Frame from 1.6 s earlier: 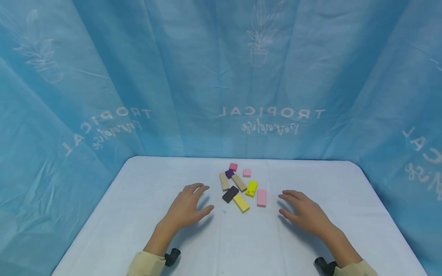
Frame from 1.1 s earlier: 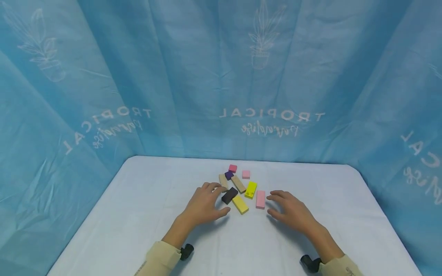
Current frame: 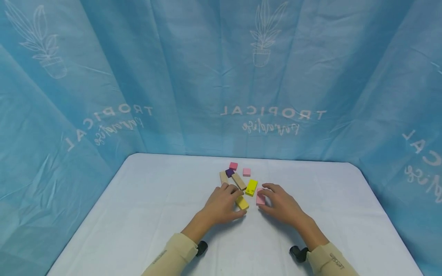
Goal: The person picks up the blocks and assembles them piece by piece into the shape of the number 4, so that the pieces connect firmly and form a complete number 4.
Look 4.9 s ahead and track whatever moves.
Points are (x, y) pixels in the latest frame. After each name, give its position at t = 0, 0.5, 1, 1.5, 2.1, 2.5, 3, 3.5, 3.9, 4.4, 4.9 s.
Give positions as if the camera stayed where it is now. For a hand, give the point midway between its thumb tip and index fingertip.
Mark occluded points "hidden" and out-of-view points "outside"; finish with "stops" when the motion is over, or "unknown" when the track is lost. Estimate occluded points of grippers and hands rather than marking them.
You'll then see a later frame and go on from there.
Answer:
pale yellow rectangular block: (242, 202) (243, 203) (243, 203) (242, 204) (242, 209) (243, 215) (244, 222) (246, 231) (247, 236) stops
left hand: (240, 202) (240, 203) (240, 203) (239, 203) (240, 209) (241, 215) (242, 223) (245, 233) (246, 237) (246, 239) (246, 233)

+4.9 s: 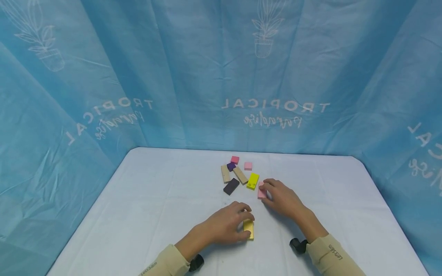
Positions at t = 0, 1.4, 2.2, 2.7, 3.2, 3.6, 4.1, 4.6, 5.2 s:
left hand: (247, 226) (239, 183) (226, 165) (224, 163) (226, 164) stops

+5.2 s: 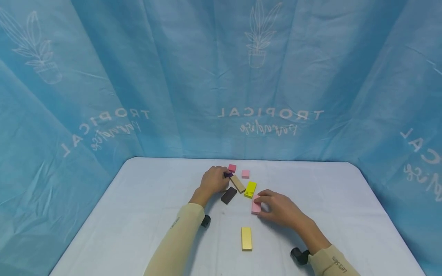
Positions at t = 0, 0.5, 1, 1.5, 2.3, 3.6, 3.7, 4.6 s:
long pink block: (256, 205) (250, 210) (246, 215) (246, 216) stops
right hand: (251, 209) (245, 213) (241, 218) (240, 220) (239, 230) (238, 236) (238, 235) unknown

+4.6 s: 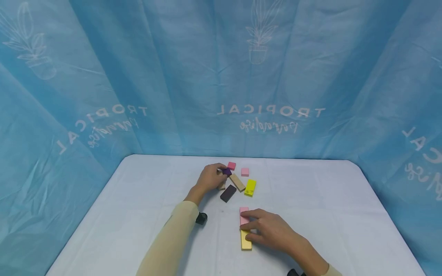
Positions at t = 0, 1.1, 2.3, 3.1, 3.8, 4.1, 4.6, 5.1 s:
small purple square block: (227, 172) (237, 179) (240, 186) (241, 193) (244, 201) stops
left hand: (222, 171) (232, 179) (235, 187) (236, 193) (239, 200) (238, 203) stops

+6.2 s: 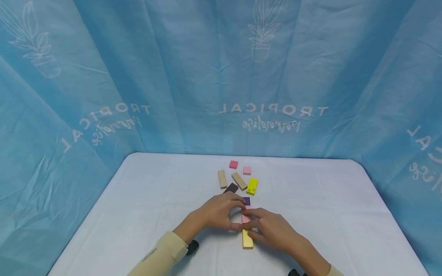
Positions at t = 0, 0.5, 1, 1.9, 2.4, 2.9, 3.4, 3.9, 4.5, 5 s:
dark brown rectangular block: (231, 189) (231, 189) (231, 191) (231, 191) (232, 194) (231, 198) (231, 201) stops
left hand: (239, 218) (233, 203) (226, 193) (225, 193) (226, 195) (225, 199) (226, 201) stops

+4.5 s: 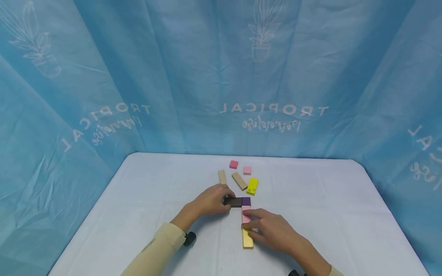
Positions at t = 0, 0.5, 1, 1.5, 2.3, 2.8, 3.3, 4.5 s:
left hand: (228, 202) (228, 202) (232, 205) (241, 219) stops
right hand: (240, 231) (240, 231) (240, 231) (241, 230) (240, 230) (240, 230) (242, 229) (251, 206)

